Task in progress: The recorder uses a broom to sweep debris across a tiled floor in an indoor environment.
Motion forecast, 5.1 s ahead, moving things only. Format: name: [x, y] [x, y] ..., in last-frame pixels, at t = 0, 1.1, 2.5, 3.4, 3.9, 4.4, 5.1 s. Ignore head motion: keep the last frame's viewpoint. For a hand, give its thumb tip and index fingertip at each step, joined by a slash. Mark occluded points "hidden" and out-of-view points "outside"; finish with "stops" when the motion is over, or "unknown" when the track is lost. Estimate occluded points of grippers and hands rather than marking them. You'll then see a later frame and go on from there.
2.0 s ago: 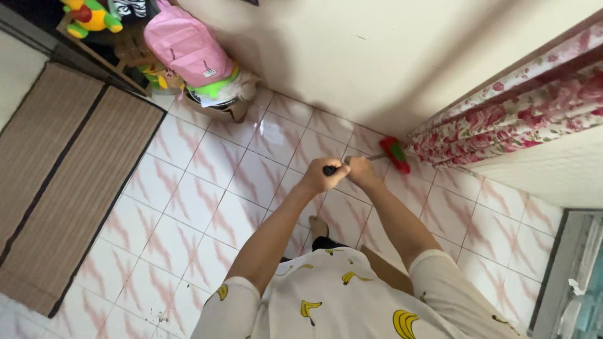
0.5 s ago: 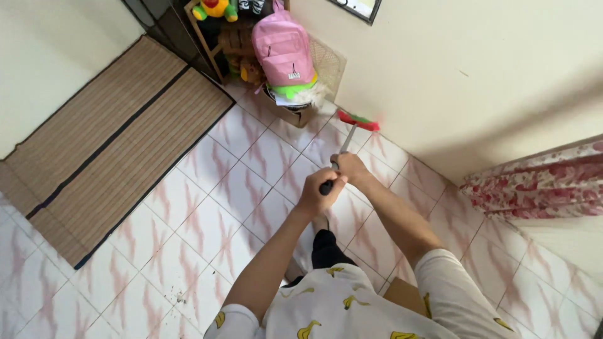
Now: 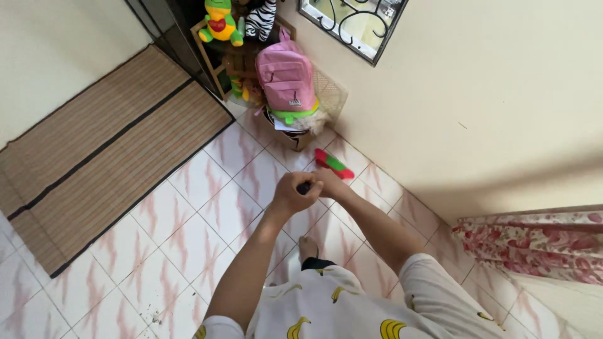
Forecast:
red and green broom with grey handle: [326, 169] [262, 170] [245, 177] [340, 186] [238, 186] [256, 158] [293, 143]
left hand: [320, 184]/[314, 184] [238, 187]/[230, 194] [235, 196]/[227, 202] [326, 215]/[314, 215] [232, 202]/[227, 204] [252, 184]/[239, 189] [281, 171]/[272, 173]
right hand: [307, 192]/[305, 184] [242, 195]/[244, 189] [233, 200]/[235, 193] [321, 210]/[322, 204] [225, 210]/[224, 202] [249, 187]/[250, 179] [288, 175]/[290, 169]

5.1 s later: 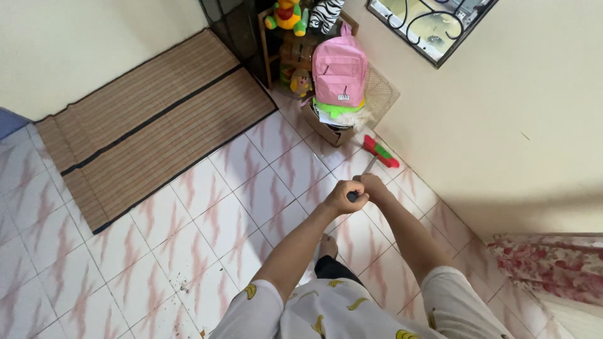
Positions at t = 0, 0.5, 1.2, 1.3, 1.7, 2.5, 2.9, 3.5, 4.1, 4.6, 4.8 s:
red and green broom with grey handle: [370, 165] [260, 192] [334, 164] [348, 163] [316, 175] [394, 162] [362, 168] [230, 180] [284, 167] [189, 192] [201, 173]
left hand: [366, 197]/[357, 197] [260, 202]/[251, 206] [330, 187]/[319, 191] [342, 193]/[330, 194] [319, 199]/[304, 201] [393, 192]/[380, 192] [358, 198]/[345, 198] [238, 189]/[230, 191] [266, 182]/[261, 188] [182, 184]/[175, 202] [187, 171]/[190, 185]
right hand: [355, 194]/[356, 188] [251, 213]/[249, 203] [319, 187]/[322, 180] [333, 190]/[336, 183] [302, 200]/[304, 194] [374, 187]/[374, 180] [344, 197]/[345, 188] [231, 195]/[231, 189] [269, 189]/[272, 181] [195, 204]/[199, 199] [210, 187]/[213, 183]

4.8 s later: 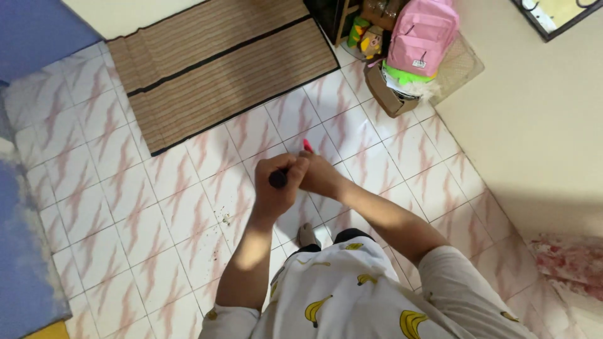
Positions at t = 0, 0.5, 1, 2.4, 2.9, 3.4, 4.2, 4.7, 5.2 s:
red and green broom with grey handle: [296, 162] [365, 136] [273, 161] [258, 122] [245, 70] [251, 57] [184, 62] [339, 85] [246, 94]
left hand: [302, 161]/[298, 174] [360, 155]/[349, 158] [290, 159]/[276, 167] [252, 94]/[234, 104] [237, 27]/[219, 46] [220, 65]/[212, 76] [183, 55]/[175, 68] [330, 101]/[319, 105] [261, 93]/[255, 100]
right hand: [291, 176]/[293, 173] [346, 158]/[348, 152] [265, 178]/[263, 171] [235, 124]/[231, 122] [234, 78]/[231, 73] [232, 86]/[235, 84] [202, 106]/[202, 98] [325, 119]/[329, 113] [244, 122]/[241, 111]

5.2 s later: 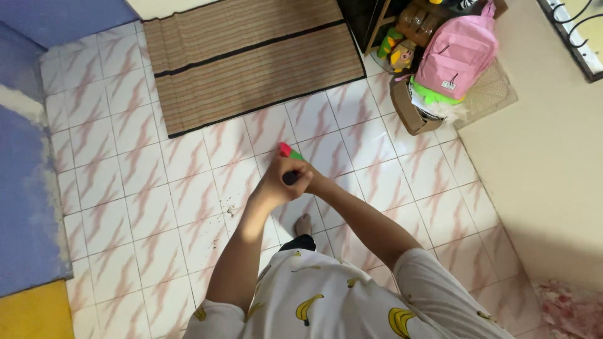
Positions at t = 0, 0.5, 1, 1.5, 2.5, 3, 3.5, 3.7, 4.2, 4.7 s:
red and green broom with grey handle: [290, 163] [353, 158] [385, 177] [263, 177] [286, 178] [409, 167] [356, 183] [342, 188] [456, 165] [523, 162]
left hand: [309, 175]/[302, 180] [373, 179]/[358, 183] [373, 197]/[362, 200] [288, 194]/[272, 199] [317, 197]/[309, 202] [399, 193]/[385, 195] [385, 201]/[368, 201] [393, 204]/[374, 203] [505, 190]/[484, 185] [502, 180]/[518, 172]
right hand: [283, 182]/[281, 171] [340, 180]/[341, 175] [354, 193]/[356, 188] [261, 196]/[263, 188] [287, 196]/[286, 193] [379, 188]/[385, 182] [347, 197]/[346, 191] [341, 194]/[340, 186] [429, 184]/[436, 178] [526, 165]/[526, 168]

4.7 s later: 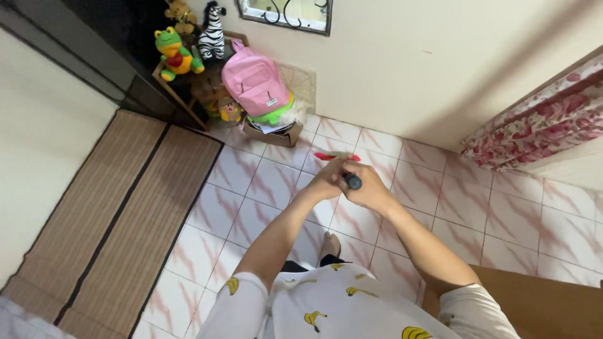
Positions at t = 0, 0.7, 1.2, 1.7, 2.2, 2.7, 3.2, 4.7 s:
red and green broom with grey handle: [343, 166] [332, 117] [331, 147] [331, 291] [353, 294] [345, 304] outside outside
left hand: [349, 180]/[353, 165] [330, 141]/[337, 137] [325, 168]/[330, 169] [329, 304]/[329, 300] [348, 288]/[357, 293] [331, 306]/[337, 313] outside [254, 329]/[254, 338]
right hand: [336, 179]/[341, 178] [324, 142]/[327, 146] [317, 175]/[316, 181] [318, 320]/[313, 330] outside outside outside outside

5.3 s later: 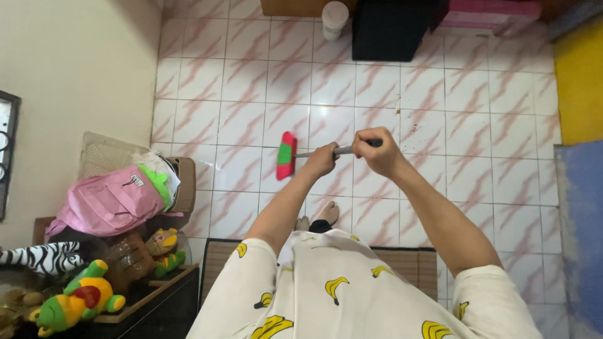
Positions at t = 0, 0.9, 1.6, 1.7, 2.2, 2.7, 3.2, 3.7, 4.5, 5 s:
red and green broom with grey handle: [323, 153] [320, 168] [389, 182] [404, 180] [336, 202] [359, 213] [381, 195] [244, 216] [346, 206] [340, 233]
left hand: [335, 157]/[336, 153] [327, 171]/[329, 165] [396, 175]/[391, 170] [408, 172]/[402, 166] [340, 197]/[339, 189] [367, 200]/[363, 195] [387, 188]/[389, 179] [269, 211]/[261, 200] [358, 195]/[358, 189] [355, 217]/[348, 211]
right hand: [356, 147]/[359, 158] [387, 162]/[382, 173] [428, 187]/[433, 196] [442, 191]/[445, 199] [418, 207]/[417, 217] [408, 213]/[414, 225] [422, 221]/[425, 231] [287, 229]/[286, 234] [356, 225]/[365, 226] [401, 226]/[403, 234]

